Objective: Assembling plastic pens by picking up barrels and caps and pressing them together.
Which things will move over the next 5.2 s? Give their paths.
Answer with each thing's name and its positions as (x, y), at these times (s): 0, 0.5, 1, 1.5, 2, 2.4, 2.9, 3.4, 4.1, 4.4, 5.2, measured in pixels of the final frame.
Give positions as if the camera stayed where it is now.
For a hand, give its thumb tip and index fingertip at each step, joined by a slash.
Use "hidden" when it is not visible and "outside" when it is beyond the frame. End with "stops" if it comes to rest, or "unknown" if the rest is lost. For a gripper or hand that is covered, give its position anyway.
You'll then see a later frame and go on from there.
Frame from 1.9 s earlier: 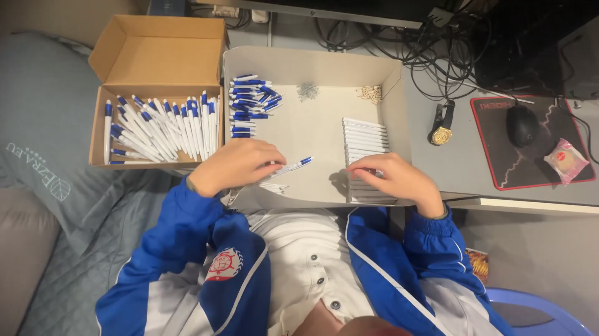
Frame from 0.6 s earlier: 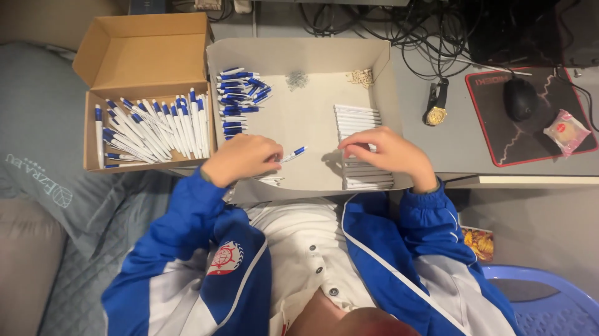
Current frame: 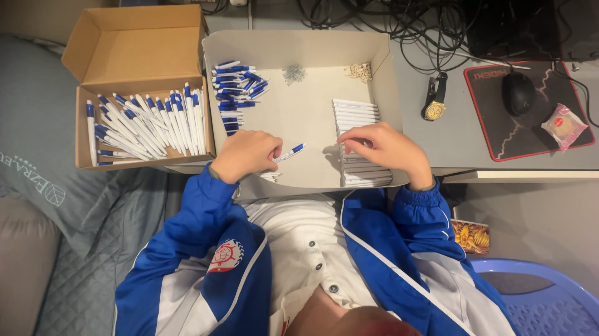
white pen barrel: (283, 157) (284, 156) (287, 157) (287, 145) (280, 136) (305, 138) (320, 145) (321, 140) (329, 147) stops
blue pen cap with white clip: (298, 148) (299, 149) (306, 150) (299, 128) (244, 136) (263, 140) (279, 148) (283, 142) (293, 151) stops
left hand: (272, 169)/(271, 160) (270, 162)/(267, 161) (273, 160)/(269, 162) (287, 154)/(276, 154) (283, 143)/(289, 134) (297, 150)/(316, 133) (301, 163)/(315, 140) (285, 147)/(294, 135) (283, 161)/(297, 146) (280, 160)/(290, 148) (286, 154)/(293, 146)
right hand: (348, 143)/(338, 144) (349, 142)/(339, 144) (350, 142)/(339, 144) (349, 143)/(338, 143) (347, 145)/(335, 146) (346, 150)/(329, 133) (345, 146)/(342, 158) (346, 142)/(345, 151) (351, 144)/(359, 161) (349, 143)/(360, 162) (347, 141)/(357, 158)

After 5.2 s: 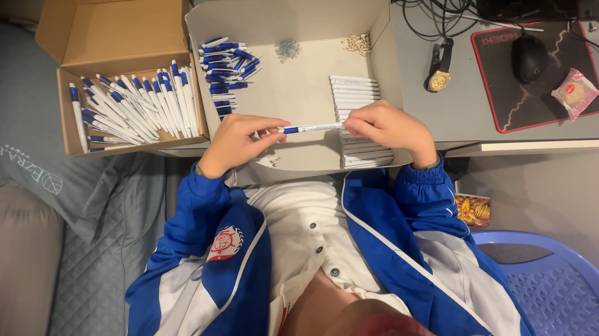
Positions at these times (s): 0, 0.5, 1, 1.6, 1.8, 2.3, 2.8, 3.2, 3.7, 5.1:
right hand: (345, 119)/(356, 136) (345, 118)/(358, 135) (343, 118)/(356, 135) (341, 116)/(353, 131) (341, 119)/(348, 134) (342, 123)/(338, 126) (345, 125)/(339, 122) (344, 119)/(342, 129) (342, 123)/(341, 127) (343, 119)/(343, 131)

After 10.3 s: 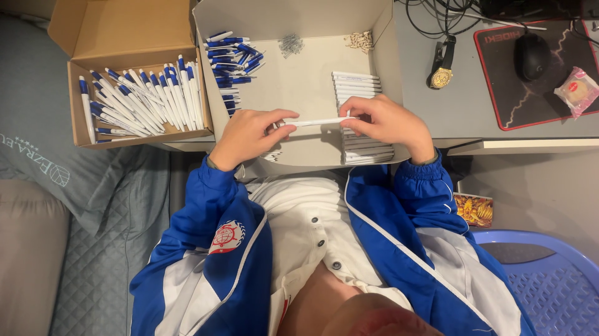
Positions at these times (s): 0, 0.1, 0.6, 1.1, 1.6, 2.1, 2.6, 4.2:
white pen barrel: (326, 120) (326, 120) (327, 120) (327, 120) (328, 120) (327, 119) (327, 119) (334, 105)
blue pen cap with white clip: (291, 122) (292, 122) (292, 124) (292, 124) (293, 124) (293, 123) (294, 122) (277, 98)
left hand: (290, 126)/(295, 120) (291, 131)/(295, 116) (289, 130)/(291, 122) (289, 128)/(290, 123) (288, 127)/(291, 124) (292, 131)/(294, 116) (289, 128)/(291, 121) (274, 102)/(278, 93)

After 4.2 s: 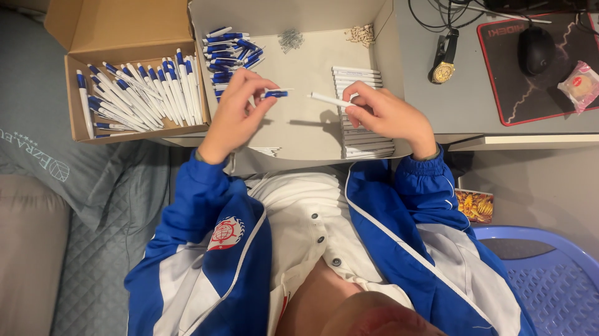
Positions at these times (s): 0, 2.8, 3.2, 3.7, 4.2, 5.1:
white pen barrel: (334, 101) (333, 114) stops
left hand: (274, 97)/(277, 89) (240, 23)/(239, 31) (223, 33)/(220, 40) (234, 41)/(226, 43) (240, 47)/(228, 40) (308, 111)/(289, 116)
right hand: (351, 109)/(345, 105) (348, 120)/(342, 117) stops

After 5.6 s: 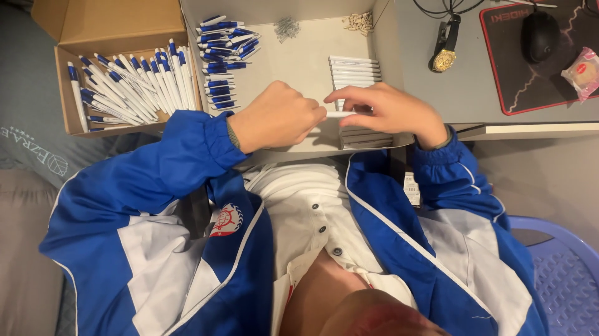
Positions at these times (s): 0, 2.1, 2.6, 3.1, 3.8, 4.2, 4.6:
left hand: (318, 115)/(304, 121) (233, 123)/(229, 128) (224, 124)/(220, 131) (257, 134)/(255, 128) (261, 117)/(258, 120) (161, 79)/(155, 77) (187, 87)/(175, 90)

